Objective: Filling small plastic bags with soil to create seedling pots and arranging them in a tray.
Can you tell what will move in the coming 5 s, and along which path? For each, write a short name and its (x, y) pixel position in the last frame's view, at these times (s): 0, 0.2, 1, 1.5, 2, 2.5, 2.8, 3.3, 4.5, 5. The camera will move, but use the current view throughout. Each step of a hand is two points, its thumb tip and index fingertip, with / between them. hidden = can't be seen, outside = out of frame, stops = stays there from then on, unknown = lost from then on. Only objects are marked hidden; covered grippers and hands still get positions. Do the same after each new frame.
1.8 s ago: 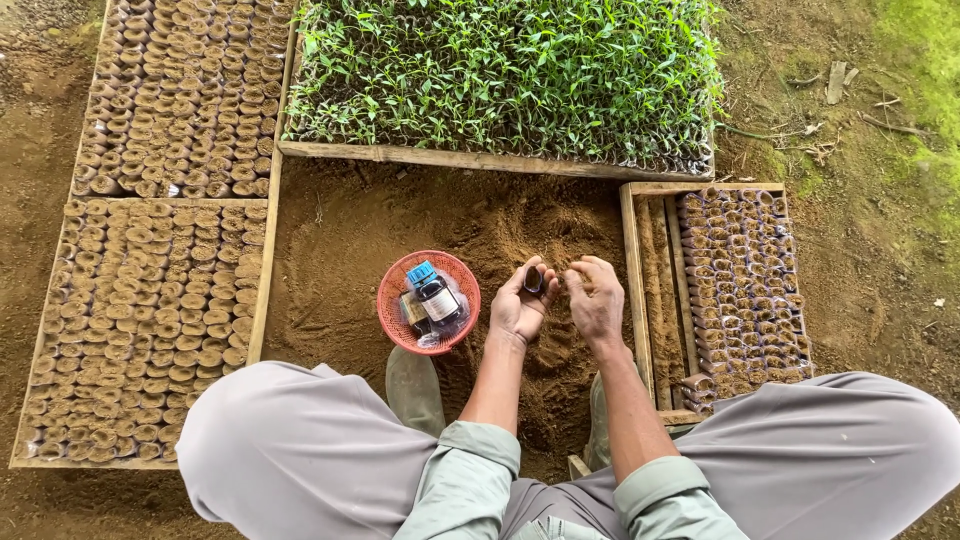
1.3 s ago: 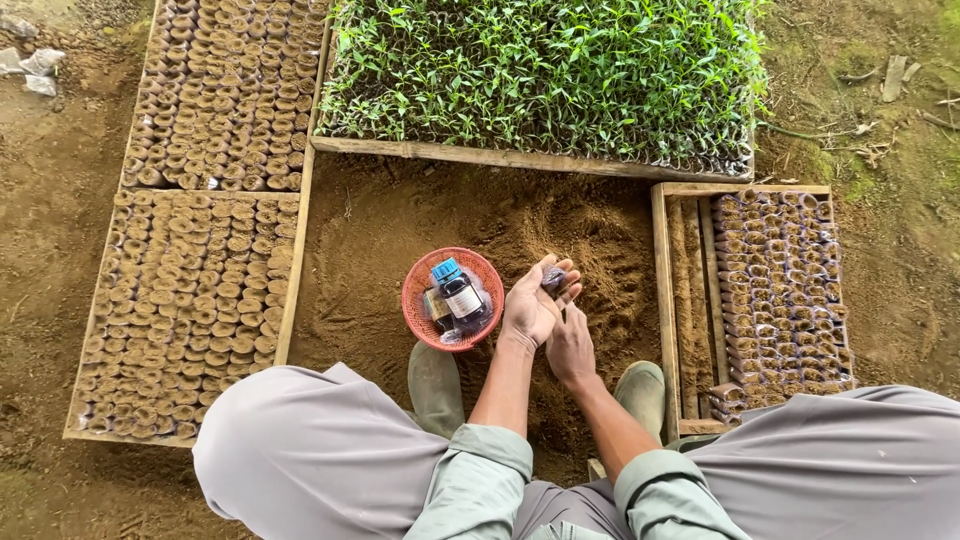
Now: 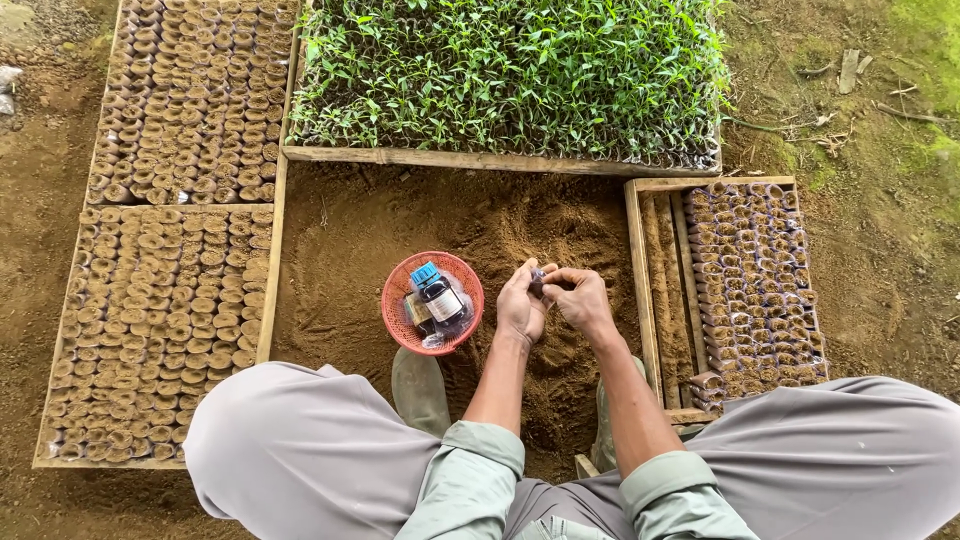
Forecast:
small dark plastic seedling bag with soil: (537, 280) (537, 283) (547, 282) (549, 282) (549, 282) (546, 281) (549, 280) (552, 280) (557, 265) (553, 266)
left hand: (523, 267)/(531, 258) (523, 271)/(529, 261) (531, 268)/(531, 257) (533, 268)/(533, 256) (532, 269)/(534, 258) (534, 265)/(536, 255) (536, 263)/(541, 255) (539, 264)/(557, 269) (545, 258)/(548, 247) (538, 256)/(547, 249)
right hand: (543, 292)/(541, 283) (546, 297)/(541, 289) (566, 271)/(561, 265) (570, 282)/(558, 271) (568, 287)/(558, 275) (554, 288)/(552, 283) (558, 286)/(550, 279) (558, 270)/(557, 271) (566, 277)/(557, 260) (554, 279)/(554, 275)

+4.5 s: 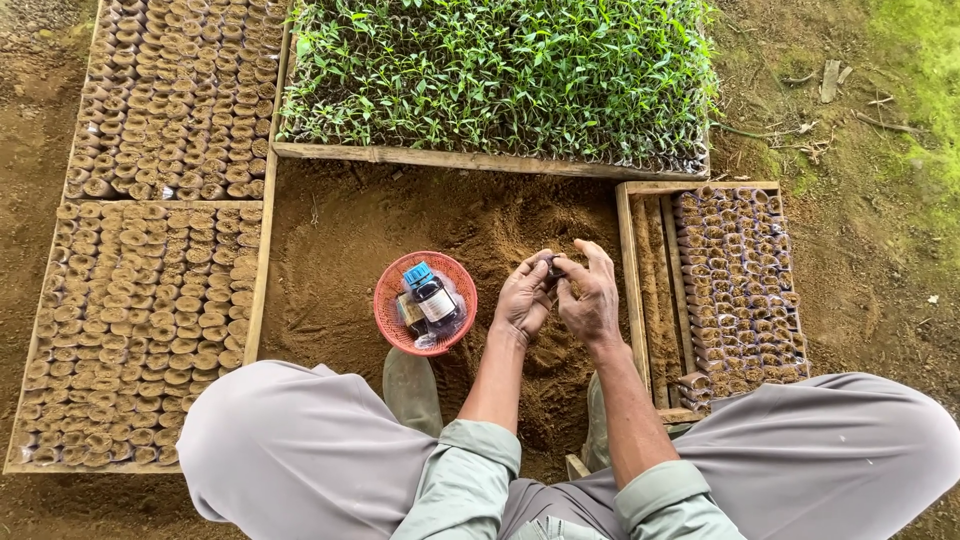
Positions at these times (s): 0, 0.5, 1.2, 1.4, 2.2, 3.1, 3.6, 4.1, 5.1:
small dark plastic seedling bag with soil: (554, 268) (550, 269) (546, 268) (548, 273) (534, 272) (541, 276) (545, 279) (548, 279) (564, 281)
left hand: (542, 261)/(545, 251) (535, 259)/(543, 252) (532, 260)/(544, 254) (534, 259)/(546, 254) (516, 257)/(531, 251) (526, 260)/(536, 254) (532, 263)/(544, 257) (536, 265)/(546, 258) (550, 267)/(560, 262)
right hand: (563, 281)/(555, 264) (551, 282)/(551, 279) (548, 277)/(551, 267) (547, 280)/(550, 268) (532, 325)/(539, 304) (560, 269)/(554, 259) (562, 268)/(547, 262) (555, 278)/(553, 267) (575, 278)/(575, 287)

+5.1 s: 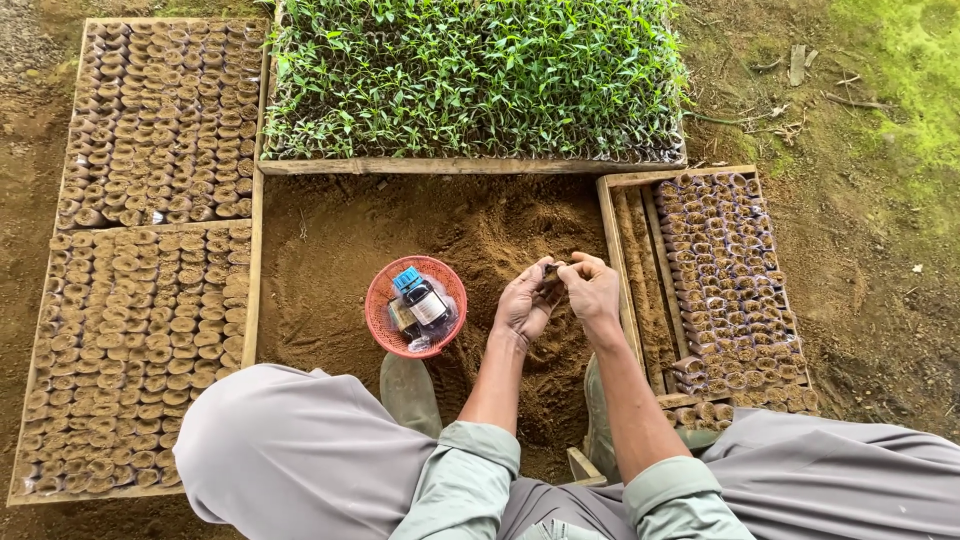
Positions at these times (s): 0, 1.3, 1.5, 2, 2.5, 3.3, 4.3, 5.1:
small dark plastic seedling bag with soil: (550, 274) (551, 281) (552, 282) (551, 282) (561, 283) (551, 284) (549, 282) (574, 291)
left hand: (536, 262)/(546, 257) (538, 264)/(550, 259) (537, 265)/(550, 260) (538, 263)/(552, 259) (548, 259)/(561, 255) (534, 266)/(547, 251) (526, 261)/(551, 255) (545, 257)/(582, 269)
right hand: (561, 271)/(561, 279) (550, 266)/(554, 271) (550, 270)/(550, 273) (555, 266)/(556, 271) (575, 272)/(574, 284) (563, 265)/(576, 268) (571, 268)/(577, 283) (586, 285)/(582, 287)

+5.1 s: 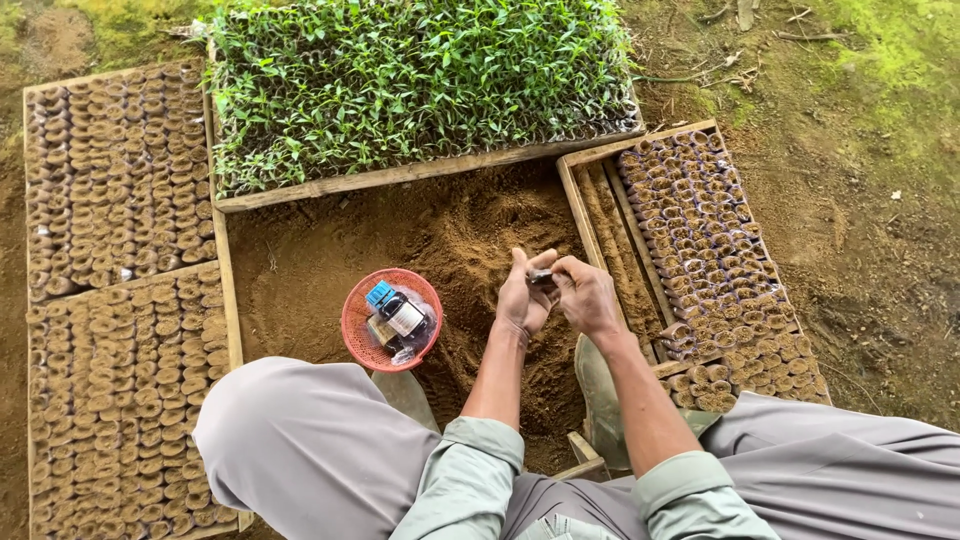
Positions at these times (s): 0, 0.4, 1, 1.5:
small dark plastic seedling bag with soil: (542, 278) (577, 288) (604, 298) (631, 302)
left hand: (510, 248)/(549, 253) (574, 274)/(577, 273) (599, 279)/(600, 286) (628, 286)/(629, 292)
right hand: (551, 271)/(546, 274) (595, 281)/(591, 270) (616, 286)/(609, 282) (643, 293)/(636, 289)

